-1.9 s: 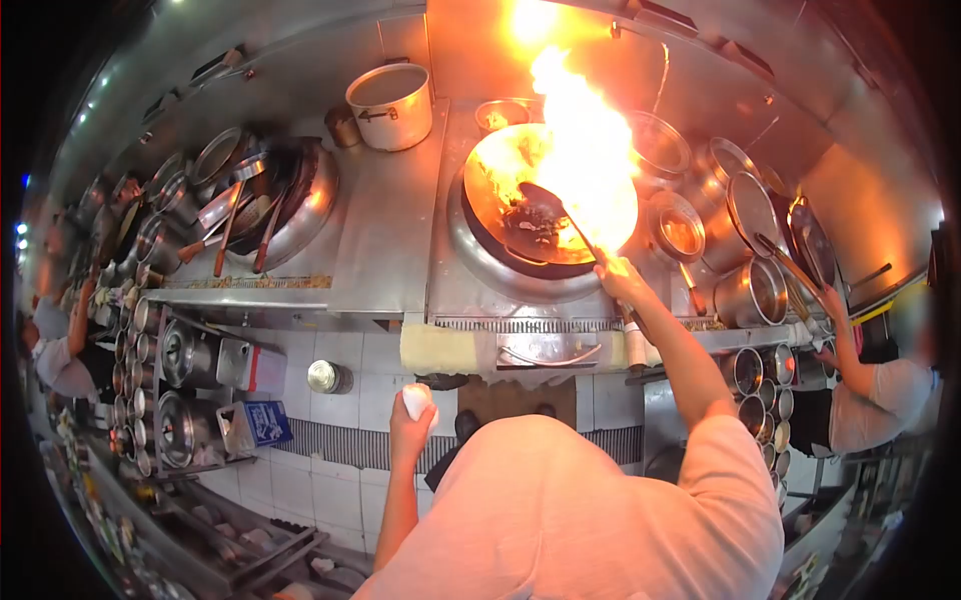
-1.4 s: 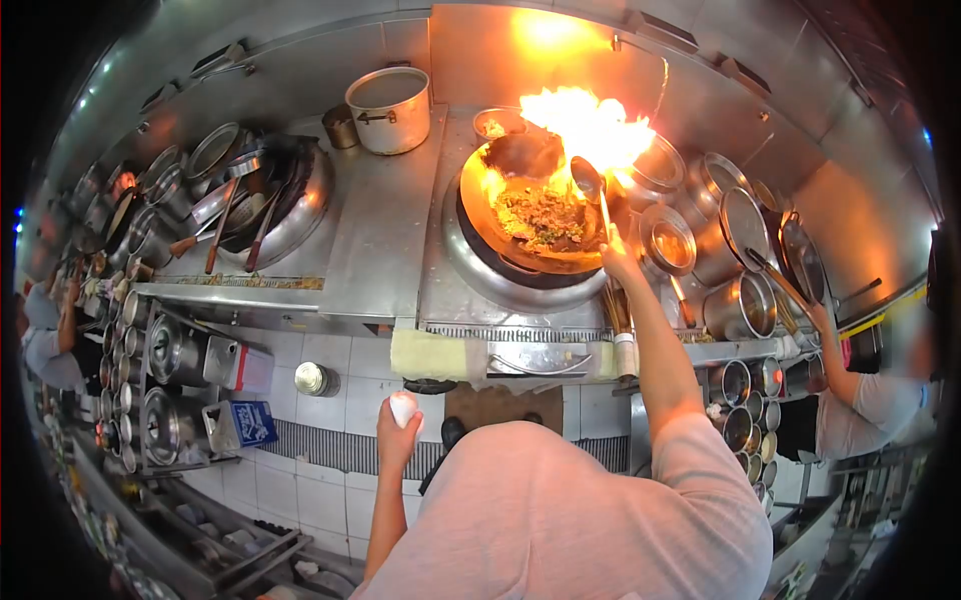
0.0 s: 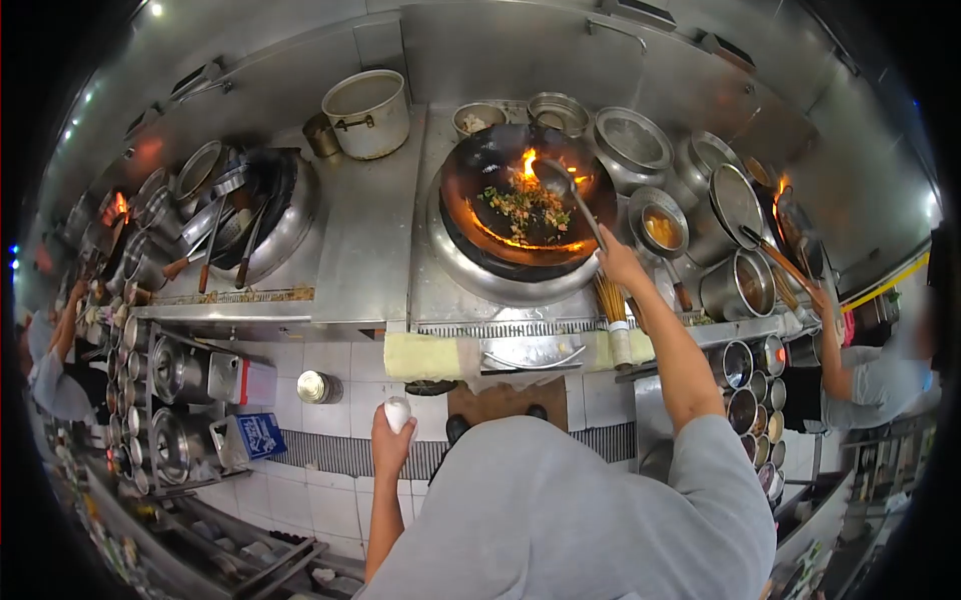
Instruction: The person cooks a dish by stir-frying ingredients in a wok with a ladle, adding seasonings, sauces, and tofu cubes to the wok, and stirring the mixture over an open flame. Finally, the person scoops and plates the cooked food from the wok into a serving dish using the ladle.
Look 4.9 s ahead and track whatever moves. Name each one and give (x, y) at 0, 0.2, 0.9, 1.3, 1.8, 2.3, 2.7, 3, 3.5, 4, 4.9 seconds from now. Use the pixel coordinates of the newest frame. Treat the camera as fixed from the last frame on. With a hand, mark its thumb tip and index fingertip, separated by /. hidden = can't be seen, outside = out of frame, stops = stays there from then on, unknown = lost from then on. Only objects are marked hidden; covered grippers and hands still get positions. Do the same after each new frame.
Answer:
long steel ladle with wooden grip: (590, 220) (569, 225) (698, 271) (765, 322) (761, 296) (559, 213) (553, 276) (553, 276) (553, 276) (561, 248) (579, 238)
white cloth: (396, 412) (411, 407) (417, 400) (456, 387) (477, 401) (414, 379) (391, 389) (405, 393) (433, 391) (423, 378) (376, 387)
left hand: (413, 417)/(395, 402) (424, 412)/(408, 398) (427, 392)/(424, 383) (459, 377)/(457, 372) (487, 394)/(482, 386) (423, 374)/(419, 359) (400, 384)/(397, 374) (414, 385)/(408, 376) (447, 387)/(439, 376) (432, 374)/(427, 361) (385, 381)/(380, 368)
right hand: (600, 249)/(601, 219) (573, 246)/(581, 220) (684, 301)/(700, 281) (764, 314)/(765, 316) (744, 318)/(760, 303) (561, 233)/(567, 220) (602, 300)/(595, 306) (595, 397)/(589, 397) (593, 375)/(590, 370) (593, 291)/(594, 260) (579, 268)/(591, 252)

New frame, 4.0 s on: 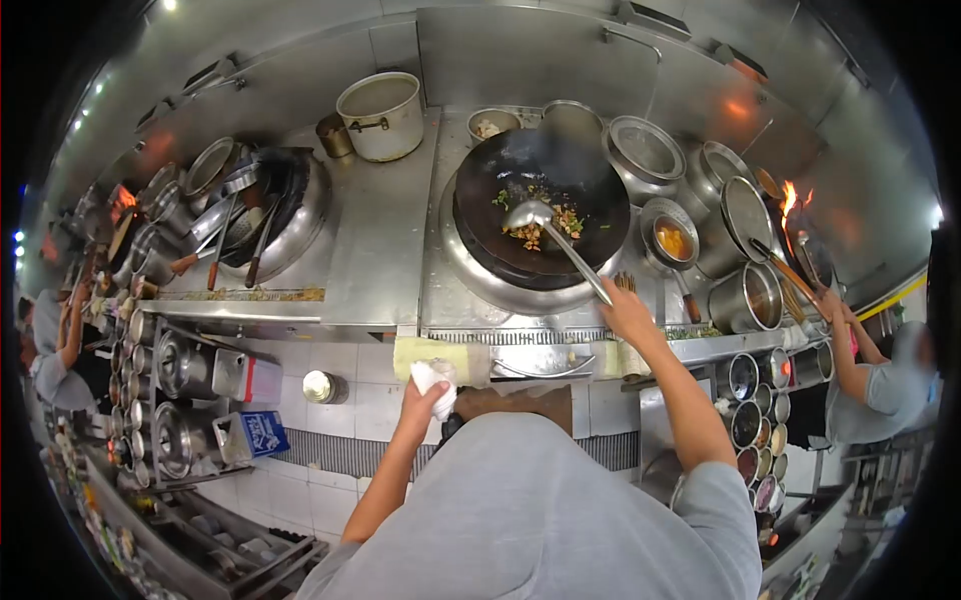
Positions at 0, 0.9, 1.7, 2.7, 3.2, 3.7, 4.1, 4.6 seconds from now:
long steel ladle with wooden grip: (575, 258) (594, 249) (565, 251) (579, 243) (573, 290) (593, 252) (563, 261) (567, 256)
white cloth: (434, 384) (386, 391) (381, 381) (403, 389) (410, 383) (411, 390) stops
left hand: (444, 381)/(439, 367) (396, 386)/(391, 373) (391, 375)/(388, 362) (415, 383)/(405, 367) (423, 382)/(414, 365) (422, 387)/(413, 370) stops
right hand: (606, 302)/(608, 272) (593, 279)/(604, 263) (565, 282)/(574, 262) (578, 274)/(583, 254) (595, 336)/(598, 297) (590, 287)/(601, 267) (574, 305)/(581, 273) (569, 293)/(578, 271)

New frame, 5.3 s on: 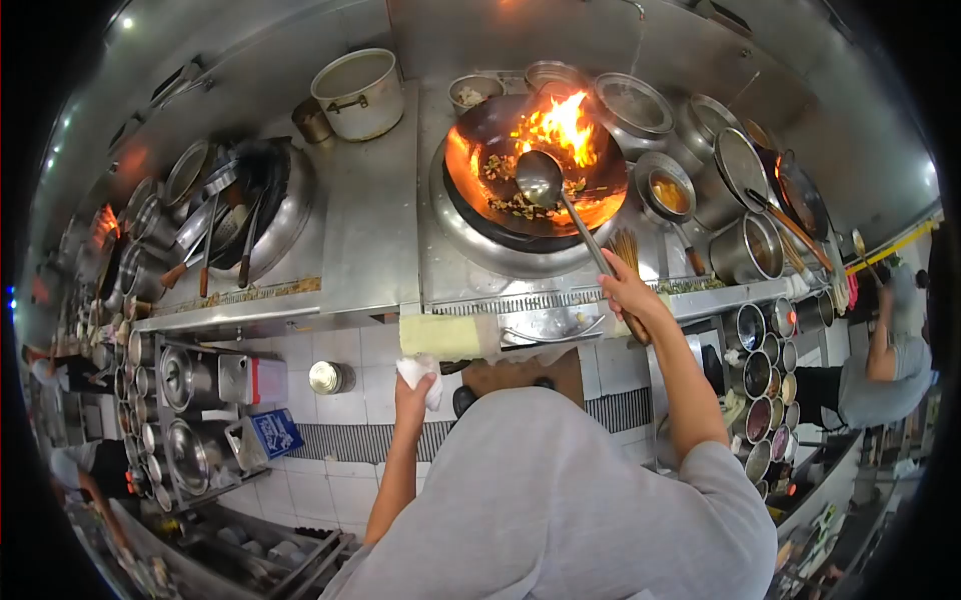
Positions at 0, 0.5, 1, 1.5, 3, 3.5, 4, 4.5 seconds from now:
long steel ladle with wooden grip: (584, 235) (584, 207) (582, 255) (562, 207) (316, 76) (459, 153) (541, 225) (519, 227)
white cloth: (419, 376) (427, 370) (373, 376) (389, 350) (189, 311) (236, 283) (280, 299) (277, 295)
left hand: (431, 374)/(419, 360) (437, 366)/(426, 351) (387, 371)/(377, 356) (398, 346)/(394, 332) (185, 308)/(193, 298) (223, 276)/(244, 260) (267, 292)/(292, 279) (268, 283)/(283, 274)
right hand: (600, 276)/(604, 248) (586, 243)/(592, 215) (625, 309)/(617, 265) (571, 249)/(581, 221) (329, 72)/(329, 78) (468, 163)/(467, 169) (524, 273)/(554, 242) (536, 288)/(542, 245)

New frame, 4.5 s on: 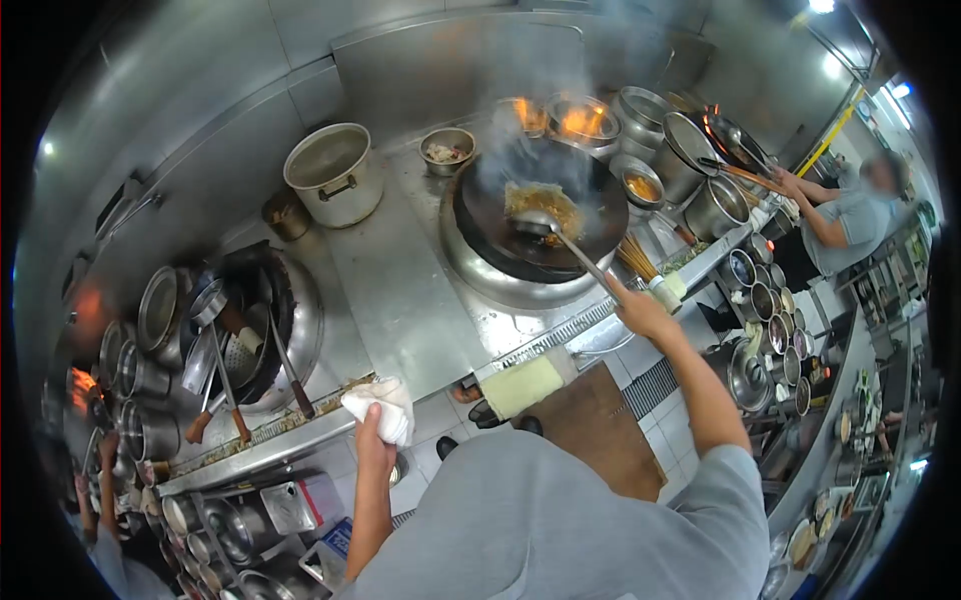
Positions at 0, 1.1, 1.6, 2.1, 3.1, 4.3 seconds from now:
long steel ladle with wooden grip: (587, 262) (597, 215) (586, 248) (609, 266) (590, 221) (605, 243)
white cloth: (381, 409) (375, 435) (381, 427) (393, 426) (421, 441) (446, 427)
left hand: (371, 401)/(373, 385) (366, 429)/(365, 413) (376, 423)/(376, 406) (384, 422)/(383, 408) (420, 439)/(411, 420) (451, 419)/(437, 402)
right hand: (621, 306)/(611, 271) (595, 238)/(604, 215) (629, 288)/(609, 255) (655, 302)/(637, 269) (609, 247)/(601, 223) (632, 282)/(622, 250)

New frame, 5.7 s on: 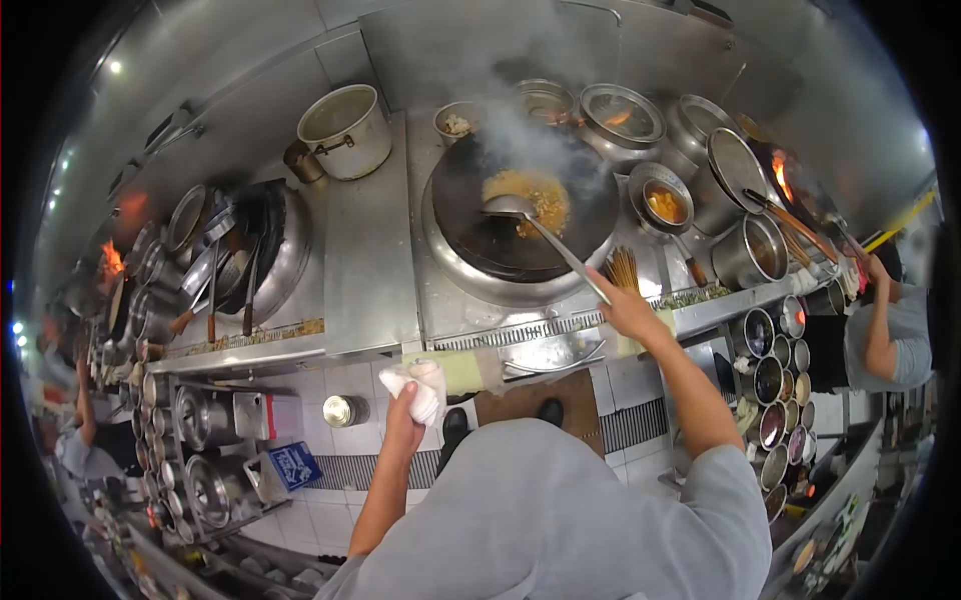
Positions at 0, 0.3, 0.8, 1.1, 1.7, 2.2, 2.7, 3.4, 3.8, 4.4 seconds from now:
long steel ladle with wooden grip: (565, 252) (627, 251) (676, 178) (661, 148) (709, 220) (739, 392) (774, 437) (774, 433) (776, 433) (722, 301)
white cloth: (416, 388) (451, 406) (472, 390) (506, 397) (583, 373) (656, 387) (681, 436) (689, 428) (691, 440) (605, 424)
left hand: (413, 383)/(416, 368) (448, 400)/(444, 382) (466, 383)/(483, 367) (499, 385)/(504, 370) (585, 369)/(588, 358) (661, 382)/(666, 372) (690, 432)/(686, 424) (699, 425)/(694, 416) (702, 437)/(695, 423) (611, 424)/(613, 408)
right hand: (611, 310)/(601, 268) (675, 293)/(660, 257) (680, 221)/(680, 198) (655, 152)/(656, 154) (704, 258)/(707, 255) (723, 431)/(726, 432) (762, 453)/(767, 443) (763, 444)/(763, 440) (767, 445)/(766, 441) (710, 348)/(711, 324)

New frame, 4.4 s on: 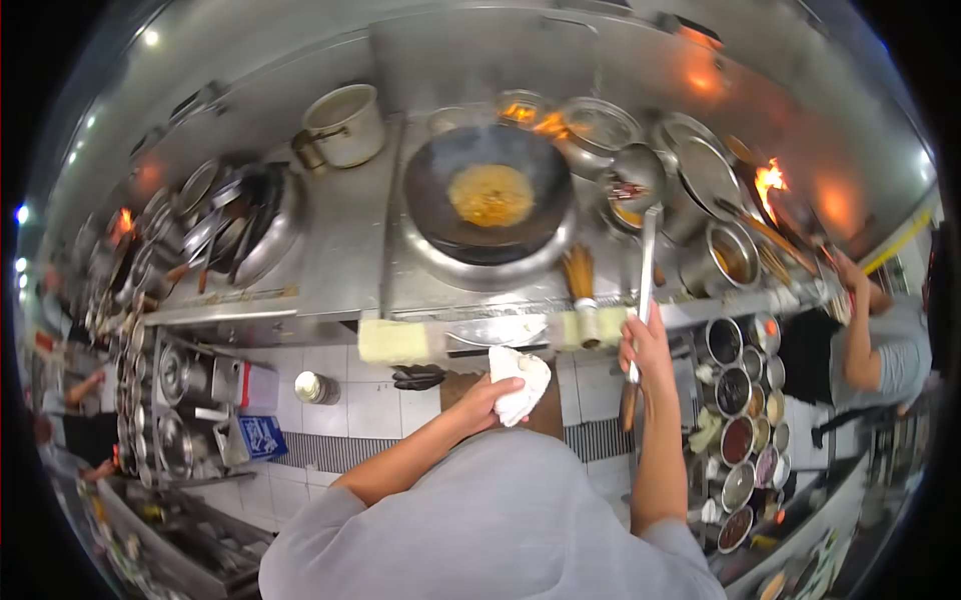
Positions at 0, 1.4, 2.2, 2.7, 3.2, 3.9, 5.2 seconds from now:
long steel ladle with wooden grip: (647, 270) (575, 217) (733, 396) (737, 401) (746, 375) (576, 294) (665, 448)
white cloth: (518, 382) (420, 357) (579, 405) (584, 414) (552, 399) (518, 306) (659, 456)
sauce bottle with orange cap: (772, 513) (772, 513) (772, 513) (772, 513) (772, 513) (772, 513) (801, 534)
left hand: (520, 380)/(531, 370) (418, 354)/(432, 341) (584, 401)/(588, 393) (595, 414)/(592, 399) (559, 398)/(561, 384) (513, 283)/(535, 292) (664, 463)/(657, 450)
right hand: (632, 316)/(637, 295) (578, 256)/(596, 227) (719, 414)/(733, 404) (725, 412)/(729, 404) (729, 389)/(735, 378) (577, 313)/(567, 313) (798, 520)/(810, 528)

